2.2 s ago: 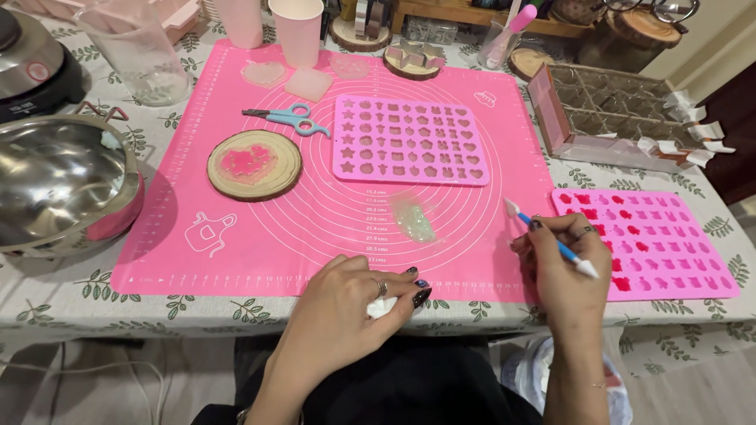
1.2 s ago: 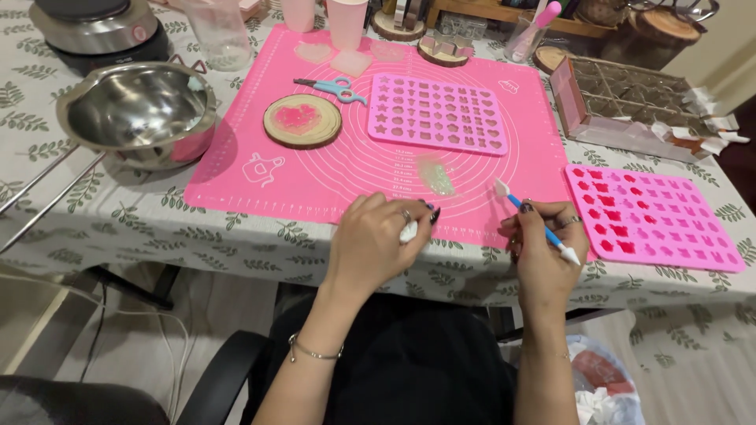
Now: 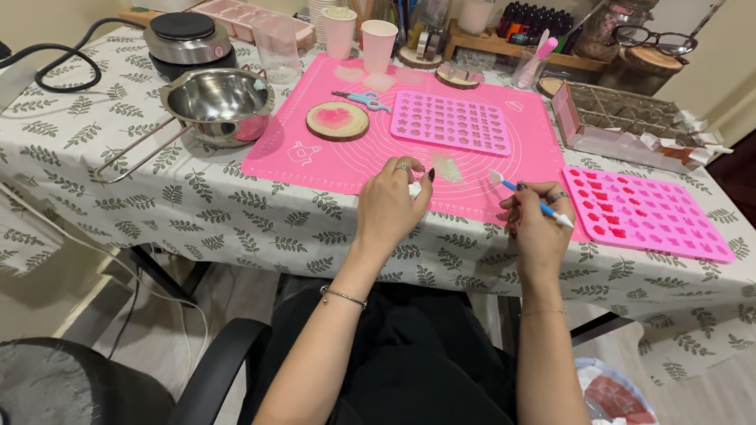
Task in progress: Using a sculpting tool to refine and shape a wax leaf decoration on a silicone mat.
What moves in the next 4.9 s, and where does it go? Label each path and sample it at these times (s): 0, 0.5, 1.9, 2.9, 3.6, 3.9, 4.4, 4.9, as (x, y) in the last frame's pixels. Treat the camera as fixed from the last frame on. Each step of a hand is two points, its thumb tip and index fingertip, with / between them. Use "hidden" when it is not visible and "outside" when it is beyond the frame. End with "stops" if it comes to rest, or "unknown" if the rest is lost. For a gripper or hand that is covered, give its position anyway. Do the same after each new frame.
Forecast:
blue sculpting tool with white tips: (533, 199) (520, 201) (509, 209) (497, 207) (486, 202) (484, 200) (477, 156) (474, 171)
crumpled white tissue: (415, 189) (387, 187) (380, 208) (385, 207) (381, 192) stops
pale green wax leaf: (448, 169) (448, 169) (448, 169) (448, 169) (448, 169) (424, 175) (422, 168) (421, 175)
left hand: (426, 178)/(417, 173) (398, 178)/(388, 169) (391, 202)/(379, 196) (394, 200)/(383, 202) (391, 182)/(382, 186) stops
right hand: (522, 187)/(524, 191) (511, 193)/(511, 188) (500, 201)/(501, 203) (487, 201)/(487, 202) (476, 200)/(471, 200) (471, 198)/(467, 201) (474, 152)/(469, 158) (474, 168)/(470, 175)

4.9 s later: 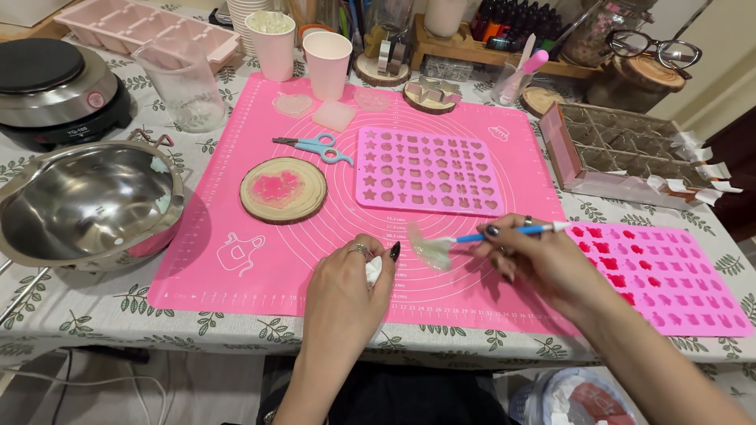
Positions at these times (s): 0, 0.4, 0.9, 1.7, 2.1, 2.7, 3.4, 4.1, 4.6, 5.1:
blue sculpting tool with white tips: (496, 235) (499, 259) (500, 265) (495, 239) (484, 250) (468, 207) (483, 236) (502, 255) (485, 232) (490, 244)
right hand: (497, 232)/(490, 238) (486, 263)/(479, 256) (512, 277)/(498, 254) (494, 241)/(491, 233) (501, 262)/(488, 244) (479, 213)/(468, 201) (499, 245)/(481, 229) (522, 267)/(505, 251) (501, 239)/(484, 225) (510, 255)/(495, 240)

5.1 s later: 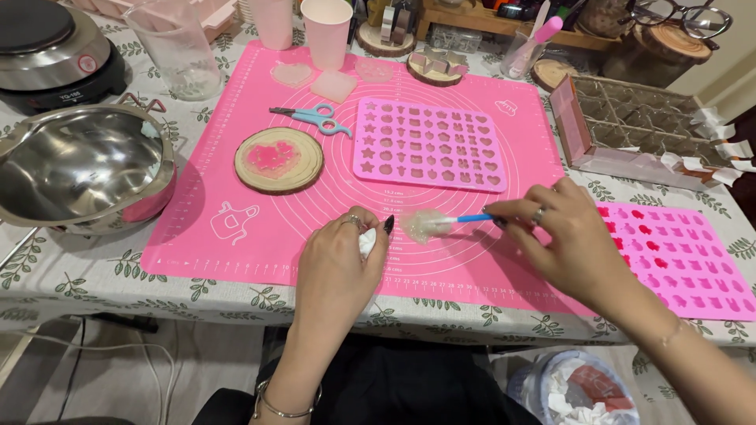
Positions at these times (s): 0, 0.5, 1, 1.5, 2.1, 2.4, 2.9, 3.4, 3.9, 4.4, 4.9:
blue sculpting tool with white tips: (489, 217) (478, 219) (478, 220) (450, 256) (456, 242) (447, 249) (456, 250) (471, 240) (464, 248) (469, 252) (462, 243)
right hand: (510, 228)/(495, 212) (492, 232)/(480, 214) (491, 234)/(479, 215) (451, 268)/(455, 253) (458, 251)/(462, 239) (444, 260)/(449, 251) (455, 253)/(462, 245) (470, 243)/(473, 232) (464, 255)/(469, 240) (476, 259)/(481, 244) (468, 251)/(471, 233)

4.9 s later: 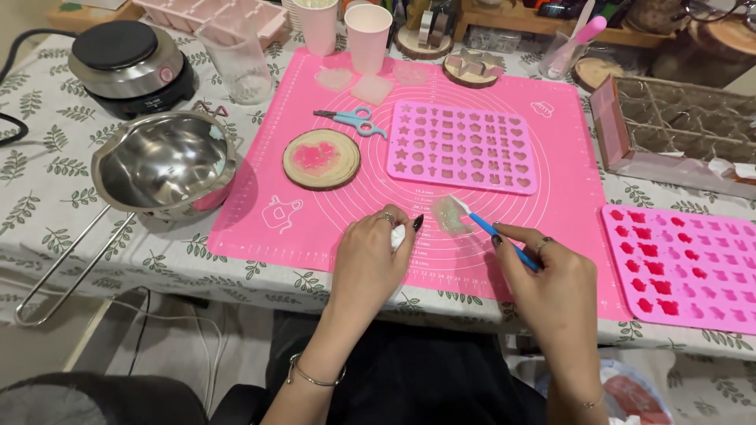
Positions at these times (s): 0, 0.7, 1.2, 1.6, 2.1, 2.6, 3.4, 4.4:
blue sculpting tool with white tips: (497, 235) (492, 235) (525, 262) (525, 281) (522, 257) (526, 164) (513, 195) (524, 181)
crumpled white tissue: (398, 236) (397, 226) (402, 237) (409, 258) (424, 241) (421, 159) (414, 189) (414, 191)
pale green wax leaf: (451, 215) (446, 202) (462, 227) (466, 245) (474, 231) (478, 153) (464, 179) (461, 174)
left hand: (412, 225)/(400, 228) (410, 215)/(400, 217) (417, 226)/(409, 229) (420, 245)/(413, 248) (433, 228)/(427, 230) (435, 149)/(422, 153) (427, 178)/(415, 184) (426, 179)/(416, 187)
right hand: (504, 243)/(507, 226) (499, 245)/(505, 232) (530, 273)/(540, 254) (526, 290)/(529, 268) (518, 265)/(523, 250) (526, 168)/(528, 159) (513, 201)/(518, 189) (526, 193)/(527, 180)

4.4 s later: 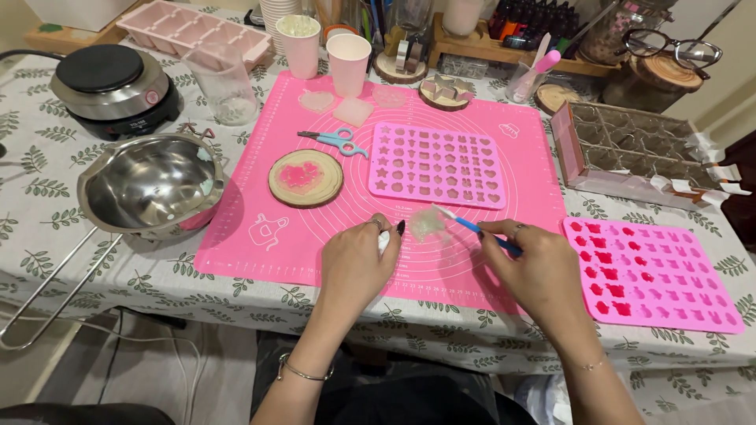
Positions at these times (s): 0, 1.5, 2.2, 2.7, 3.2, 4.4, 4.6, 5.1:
blue sculpting tool with white tips: (481, 231) (468, 246) (473, 250) (489, 240) (478, 229) (491, 244) (475, 252) (454, 247)
right hand: (482, 243)/(483, 230) (468, 251)/(474, 243) (473, 254)/(479, 249) (490, 244)/(495, 238) (484, 229)/(486, 223) (496, 249)/(496, 241) (478, 253)/(481, 247) (457, 252)/(460, 244)

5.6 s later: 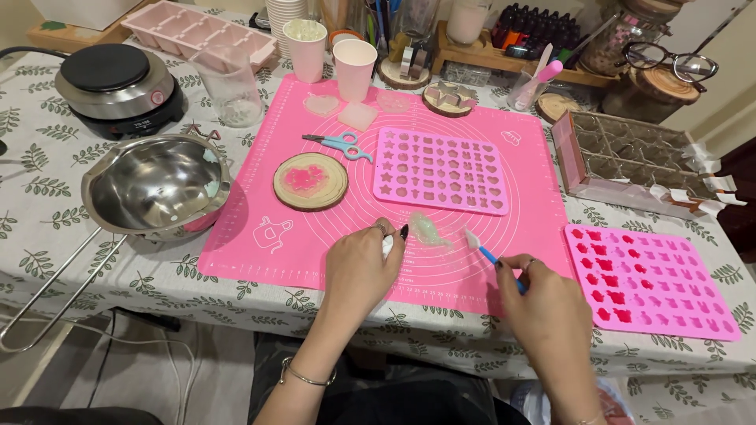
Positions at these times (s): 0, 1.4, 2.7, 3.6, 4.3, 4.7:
blue sculpting tool with white tips: (499, 264) (502, 253) (495, 245) (467, 246) (484, 239) (457, 252)
right hand: (501, 267)/(506, 263) (505, 253)/(511, 251) (499, 246)/(505, 242) (472, 256)/(468, 241) (483, 246)/(483, 234) (466, 257)/(465, 245)

